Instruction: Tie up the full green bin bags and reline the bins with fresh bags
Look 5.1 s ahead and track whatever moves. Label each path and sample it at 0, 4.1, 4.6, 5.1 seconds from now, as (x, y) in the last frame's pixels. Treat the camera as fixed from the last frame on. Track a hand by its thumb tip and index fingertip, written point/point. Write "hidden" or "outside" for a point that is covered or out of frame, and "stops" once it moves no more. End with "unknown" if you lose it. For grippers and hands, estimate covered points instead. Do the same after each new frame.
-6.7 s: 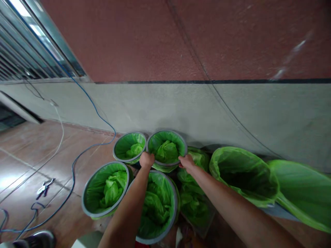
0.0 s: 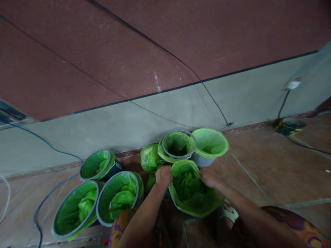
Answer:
green bin bag with white drawstring: (191, 187) (187, 180) stops
left hand: (169, 172)/(171, 173) (154, 175)/(153, 174) (203, 218)/(197, 187) (192, 189)/(191, 188)

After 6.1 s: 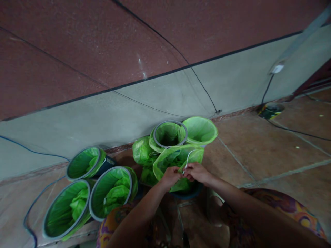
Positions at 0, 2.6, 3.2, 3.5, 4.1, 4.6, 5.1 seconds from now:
left hand: (184, 177)/(184, 174) (176, 177)/(177, 172) (170, 171)/(173, 167) (171, 170)/(174, 166) (177, 171)/(177, 163) (180, 162)/(178, 152) unknown

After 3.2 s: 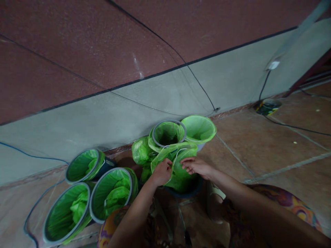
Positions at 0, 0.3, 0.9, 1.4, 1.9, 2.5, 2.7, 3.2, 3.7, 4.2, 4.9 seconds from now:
green bin bag with white drawstring: (177, 167) (177, 168) (177, 168) (178, 171) (178, 169) (179, 169) (178, 169) (177, 175) (184, 172) stops
left hand: (169, 170)/(173, 167) (170, 170)/(174, 165) (177, 171)/(176, 162) (179, 162)/(176, 152) unknown
right hand: (183, 165)/(180, 165) (184, 160)/(180, 160) (184, 168)/(178, 171) (176, 168)/(172, 159) (177, 160)/(176, 164) (175, 157)/(175, 161) (179, 144)/(176, 148) (172, 151)/(174, 156) (186, 132)/(183, 129) (181, 148)/(181, 142) (183, 154)/(180, 154)

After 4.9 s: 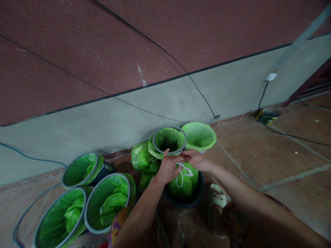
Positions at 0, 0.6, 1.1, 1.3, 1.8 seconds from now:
left hand: (180, 166)/(186, 165) (176, 157)/(179, 155) (172, 159)/(175, 161) (171, 161)/(171, 166) (187, 164)/(184, 162)

